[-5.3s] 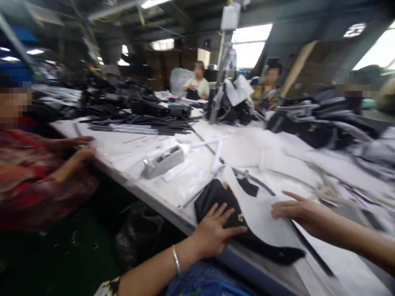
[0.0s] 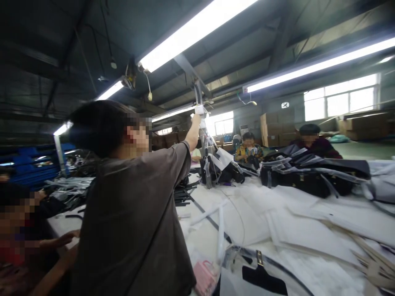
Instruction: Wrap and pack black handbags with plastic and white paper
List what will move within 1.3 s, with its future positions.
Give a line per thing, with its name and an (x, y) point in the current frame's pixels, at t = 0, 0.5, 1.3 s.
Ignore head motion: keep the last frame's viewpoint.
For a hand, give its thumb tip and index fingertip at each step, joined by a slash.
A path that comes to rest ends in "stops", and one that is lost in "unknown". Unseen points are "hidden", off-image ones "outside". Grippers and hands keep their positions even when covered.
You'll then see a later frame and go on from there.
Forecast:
thin white wrapping paper: (250, 290) outside outside
left hand: outside/(243, 267) outside outside

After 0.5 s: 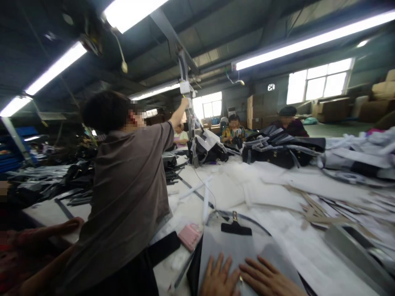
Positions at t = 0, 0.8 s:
left hand: (238, 280)/(237, 261) (231, 284)/(234, 257)
right hand: outside/(236, 273) (256, 287)/(241, 258)

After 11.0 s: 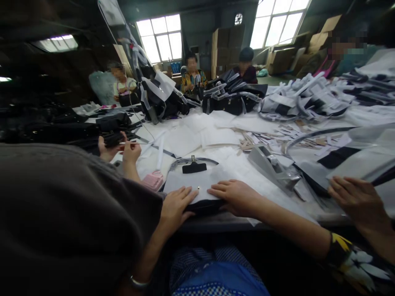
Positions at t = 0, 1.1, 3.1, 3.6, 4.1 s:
black handbag: (196, 187) (189, 167) stops
thin white wrapping paper: (196, 184) (179, 184) stops
right hand: (219, 206)/(207, 192) (211, 213)/(202, 195) (149, 177)/(152, 158) (147, 187)/(132, 177) (214, 196)/(205, 190)

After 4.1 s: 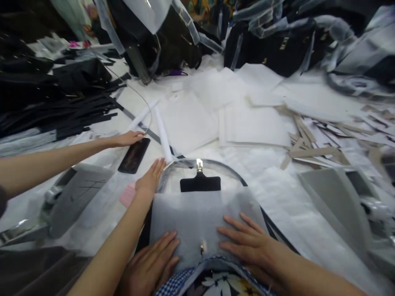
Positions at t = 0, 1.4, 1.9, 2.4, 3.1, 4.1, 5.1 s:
black handbag: (202, 226) (201, 221) (200, 193) (199, 222) (200, 235) (199, 231) (196, 222)
thin white wrapping paper: (202, 226) (202, 226) (205, 233) (207, 241) (210, 258) (195, 279) (195, 279)
left hand: (174, 245)/(182, 228) (191, 210)/(190, 196) unknown
right hand: (236, 265)/(219, 246) (217, 206)/(201, 190) (207, 206)/(199, 191) (213, 207)/(201, 191) (200, 220)/(189, 212) (202, 257)/(197, 253) (200, 251)/(200, 238)

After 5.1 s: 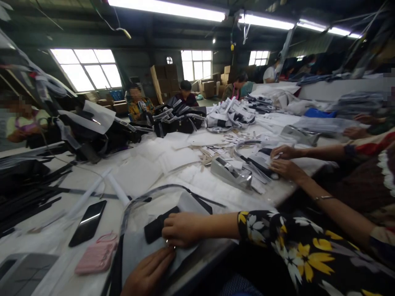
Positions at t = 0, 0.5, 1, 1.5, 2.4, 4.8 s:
white foam pad: (204, 139) (204, 139) (193, 140) (174, 133) (153, 256) (173, 239)
left hand: (162, 268)/(175, 255) (175, 264)/(179, 244) unknown
right hand: (168, 245)/(167, 238) (176, 239)/(167, 226) (198, 145)/(199, 142) (181, 132)/(178, 128) (181, 244)/(162, 237) (243, 197)/(242, 208)

